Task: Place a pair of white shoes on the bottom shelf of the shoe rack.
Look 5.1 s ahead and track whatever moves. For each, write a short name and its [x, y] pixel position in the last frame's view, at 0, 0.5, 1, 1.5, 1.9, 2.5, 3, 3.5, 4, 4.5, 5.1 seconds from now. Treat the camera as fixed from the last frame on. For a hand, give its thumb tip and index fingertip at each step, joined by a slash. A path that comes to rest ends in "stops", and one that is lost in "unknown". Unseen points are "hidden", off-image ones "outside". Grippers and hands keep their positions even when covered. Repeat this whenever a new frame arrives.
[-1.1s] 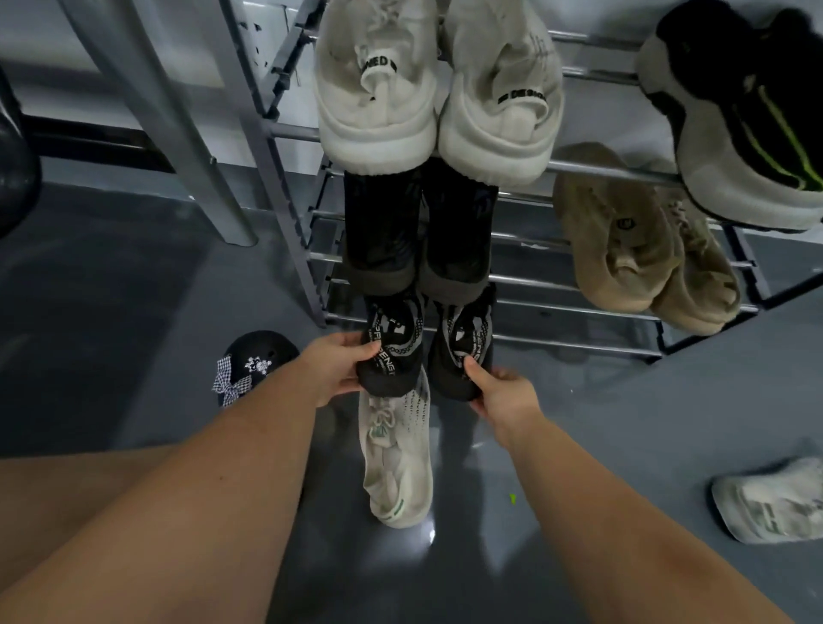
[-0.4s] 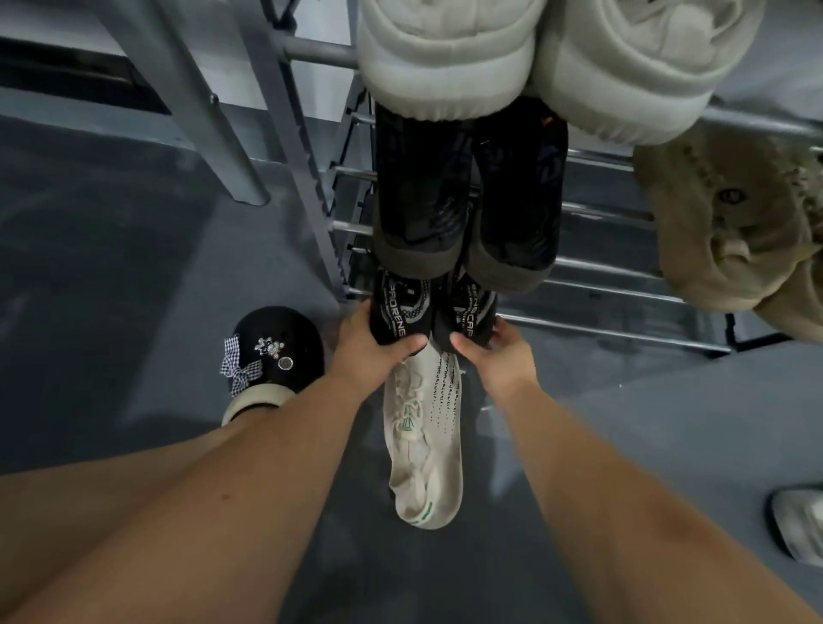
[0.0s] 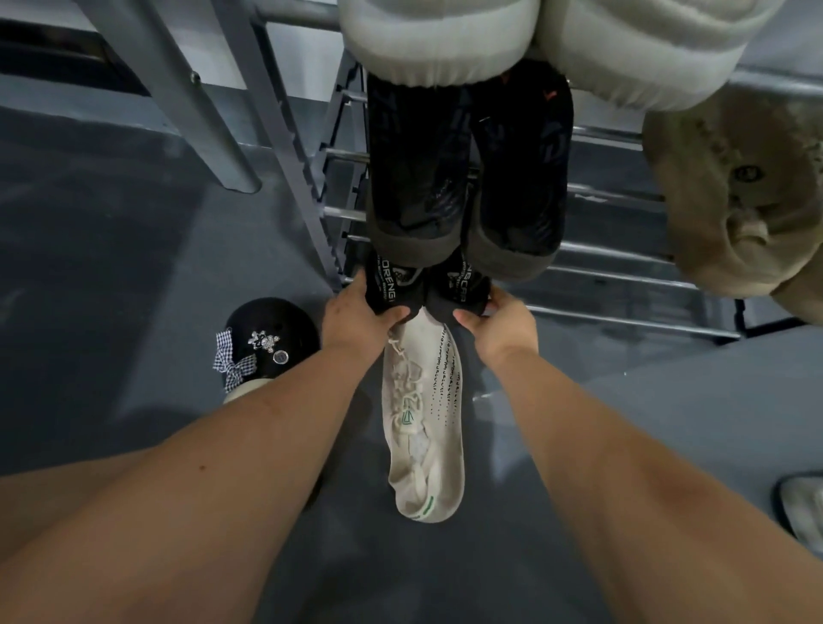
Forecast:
white knit sneaker with green trim: [424, 414] [425, 409] [562, 472] [611, 500] [626, 479] [626, 479] [626, 479] [626, 479] [626, 479] [619, 489] [595, 485]
white knit sneaker with green trim: [806, 512] [806, 512] [806, 512] [806, 512] [806, 512] outside outside [724, 410] [536, 403] [521, 420] [518, 414]
left hand: [404, 305]/[364, 263] [416, 398]/[411, 399] [559, 476]/[557, 460] [634, 507]/[608, 421] [748, 547]/[778, 487] [809, 546]/outside outside [749, 463]/[724, 437] [524, 467]/[513, 457] [521, 500]/[495, 461] [549, 510]/[496, 478]
right hand: [458, 309]/[472, 288] [437, 411]/[452, 400] [593, 499]/[592, 472] [646, 523]/[680, 497] [812, 560]/outside outside outside [799, 479]/[813, 521] [553, 466]/[563, 497] [600, 504]/[607, 486] [579, 550]/[587, 558]

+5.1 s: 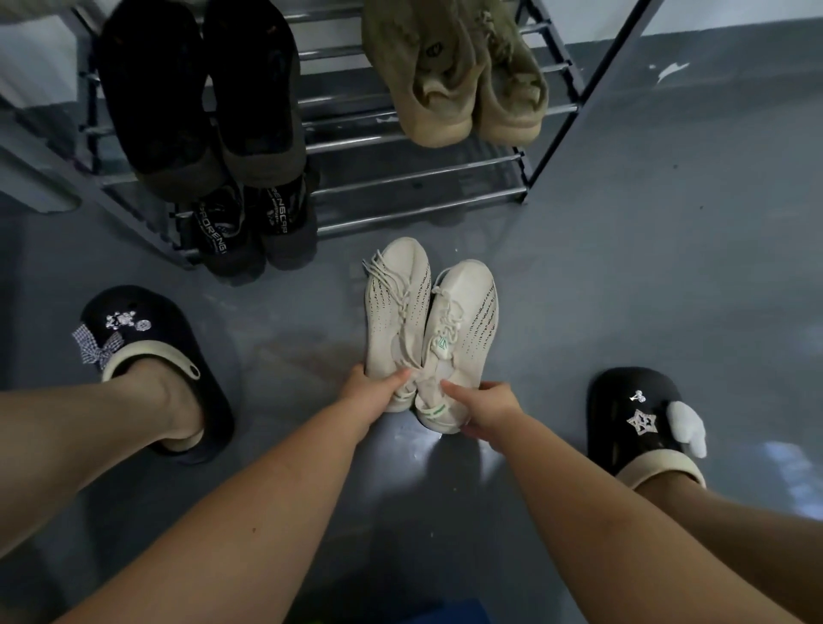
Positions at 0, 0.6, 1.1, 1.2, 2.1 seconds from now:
white knit sneaker with green trim: [458, 342] [457, 328] [479, 278] [481, 264] [473, 195]
white knit sneaker with green trim: [397, 319] [394, 318] [410, 279] [414, 263] [423, 186]
left hand: [409, 366]/[377, 366] [407, 353]/[402, 355] [418, 327]/[410, 311] [419, 307]/[412, 292] [423, 195]/[415, 187]
right hand: [438, 383]/[459, 393] [449, 371]/[468, 365] [484, 334]/[490, 316] [487, 313]/[493, 304] [483, 190]/[494, 198]

